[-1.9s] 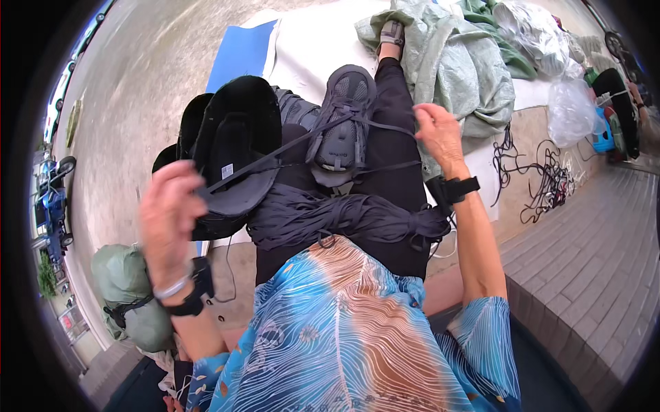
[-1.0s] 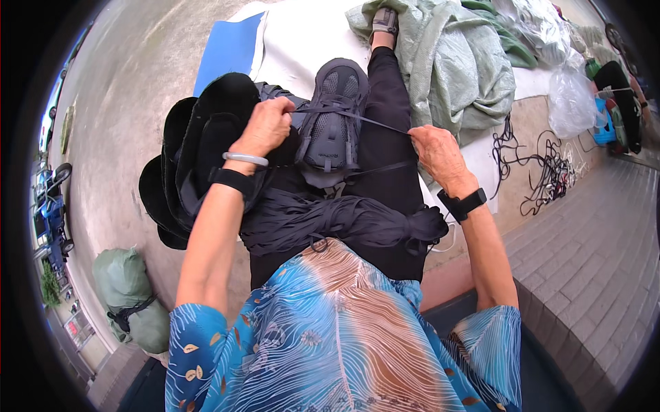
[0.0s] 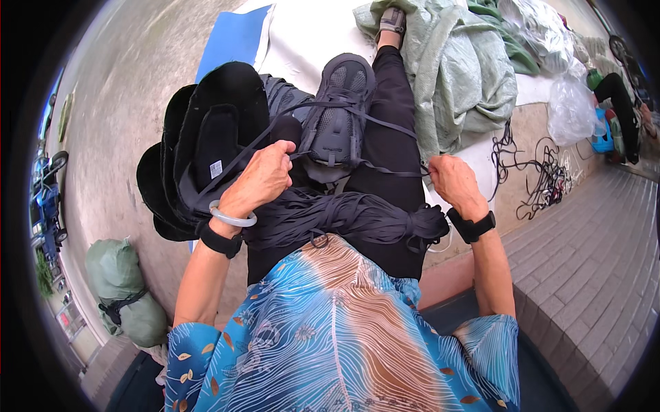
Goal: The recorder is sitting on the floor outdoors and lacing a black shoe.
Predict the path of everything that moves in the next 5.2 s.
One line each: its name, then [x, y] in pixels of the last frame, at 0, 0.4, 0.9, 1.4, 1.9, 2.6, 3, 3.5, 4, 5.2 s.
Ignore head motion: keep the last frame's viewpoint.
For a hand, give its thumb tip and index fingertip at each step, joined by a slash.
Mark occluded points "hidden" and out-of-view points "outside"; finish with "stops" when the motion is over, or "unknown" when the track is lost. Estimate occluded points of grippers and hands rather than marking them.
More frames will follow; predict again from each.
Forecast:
left hand: [290, 157]/[294, 154] [305, 130]/[302, 137] [310, 109]/[306, 112] [312, 100]/[311, 101] [316, 99]/[313, 106] [317, 99]/[315, 105] [316, 98]/[316, 104] [319, 98]/[317, 102] [318, 99]/[314, 103] [320, 115]/[316, 99]
right hand: [432, 169]/[432, 168] [366, 168]/[367, 158] [376, 169]/[377, 161] [419, 179]/[420, 172] [402, 164]/[404, 148] [378, 126]/[383, 115] [421, 24]/[392, 86] [483, 141]/[473, 149] [375, 172]/[380, 166] [387, 158]/[389, 155]

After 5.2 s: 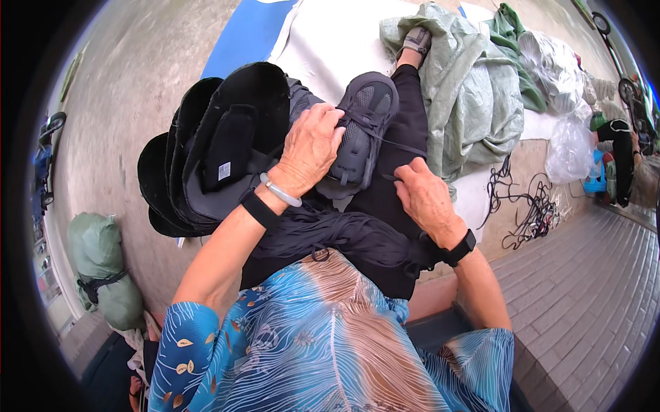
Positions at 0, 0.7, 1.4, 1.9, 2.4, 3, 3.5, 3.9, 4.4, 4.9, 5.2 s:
dark gray shoelace: [362, 121] [364, 125] [364, 123] [364, 121] [363, 119] [367, 123] [368, 126] [371, 130] stops
left hand: [339, 131]/[338, 113] [335, 132]/[341, 115] [332, 129]/[347, 115] [335, 127]/[348, 118] [337, 124]/[345, 116] [352, 129]/[349, 119] [359, 134]/[359, 128] [362, 145]/[363, 132] stops
right hand: [398, 183]/[400, 181] [384, 143]/[387, 141] [382, 134]/[383, 134] [381, 132]/[383, 134] [375, 132]/[380, 130] [361, 157]/[382, 144] [374, 154]/[379, 146] [376, 156]/[379, 146] [382, 151]/[381, 140] [384, 152]/[380, 141] [375, 154]/[380, 138]

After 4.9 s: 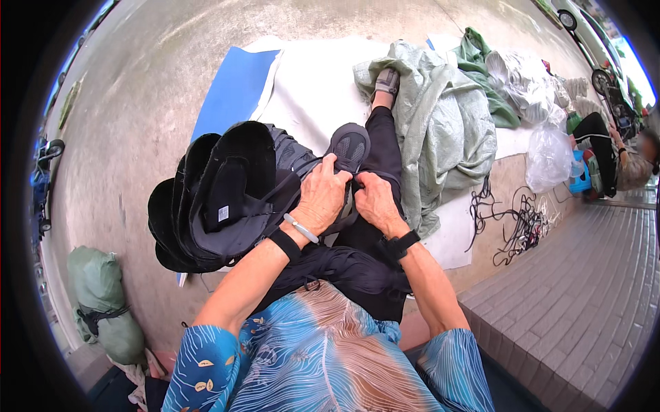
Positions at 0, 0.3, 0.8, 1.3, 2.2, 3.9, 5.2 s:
dark gray shoelace: [349, 170] [351, 169] [334, 168] [335, 166] [344, 166] hidden [338, 166]
left hand: [342, 187]/[346, 175] [343, 184]/[342, 177] [325, 181]/[323, 170] [317, 181]/[322, 160] [328, 172]/[325, 162] [334, 219]/[327, 169] [320, 170]/[317, 161]
right hand: [362, 190]/[357, 180] [354, 192]/[357, 178] [335, 178]/[336, 177] [333, 179]/[340, 177] [339, 217]/[345, 210] unknown

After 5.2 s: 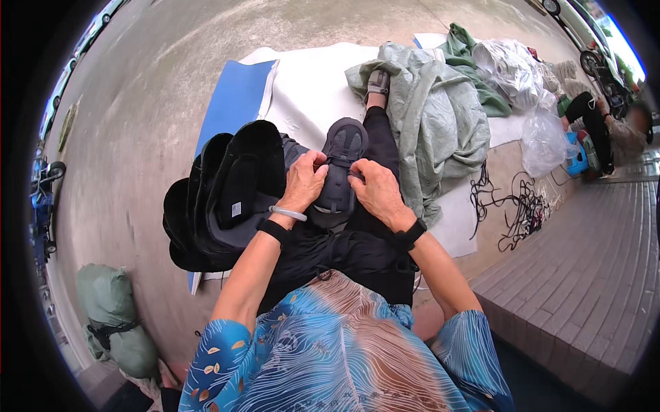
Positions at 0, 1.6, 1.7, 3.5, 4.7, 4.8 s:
left hand: [324, 167]/[320, 159] [327, 164]/[321, 164] [327, 163]/[321, 165] [335, 164]/[335, 162] [341, 172]/[332, 178] [343, 179]/[334, 187]
right hand: [352, 178]/[355, 172] [357, 181]/[366, 179] [355, 184]/[364, 183] [351, 180]/[352, 167] [312, 206]/[316, 208] [307, 212]/[311, 211]

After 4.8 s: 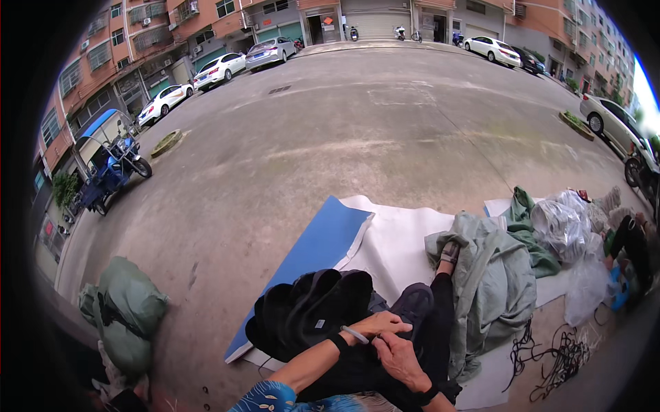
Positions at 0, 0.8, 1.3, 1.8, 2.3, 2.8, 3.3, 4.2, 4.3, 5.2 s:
left hand: [407, 326]/[397, 331] [420, 357]/[416, 373] [265, 298]/[276, 317] [117, 277]/[123, 274] [391, 320]/[393, 310] [385, 326]/[381, 324] [378, 316]/[376, 312] [381, 319]/[378, 320] [380, 318]/[377, 319] [384, 312]/[381, 313]
right hand: [376, 341]/[378, 342] [411, 335]/[394, 336] [465, 342]/[463, 346] [483, 348]/[481, 349] [480, 347]/[479, 346] [418, 333]/[421, 328] [436, 338]/[437, 337] [435, 358]/[437, 356] [434, 362]/[438, 360] [418, 363]/[420, 360]

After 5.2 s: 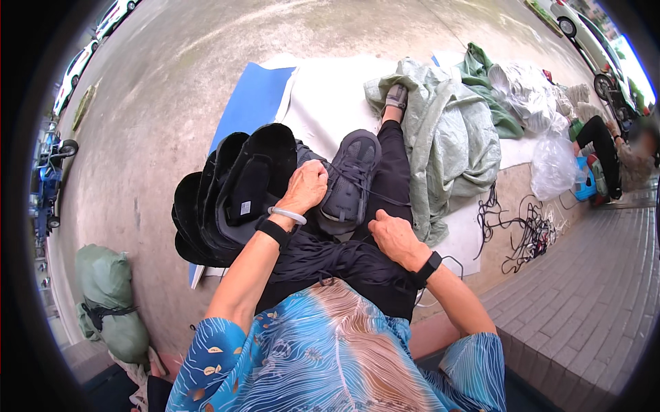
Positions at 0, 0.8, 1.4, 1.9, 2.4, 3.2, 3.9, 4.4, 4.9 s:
right hand: [377, 233]/[378, 229] [376, 185]/[377, 185] [371, 189]/[373, 190] [366, 186]/[369, 188] [359, 203]/[373, 198] [362, 199]/[364, 191] [355, 196]/[356, 192] [343, 187]/[347, 186] [339, 181]/[344, 174]

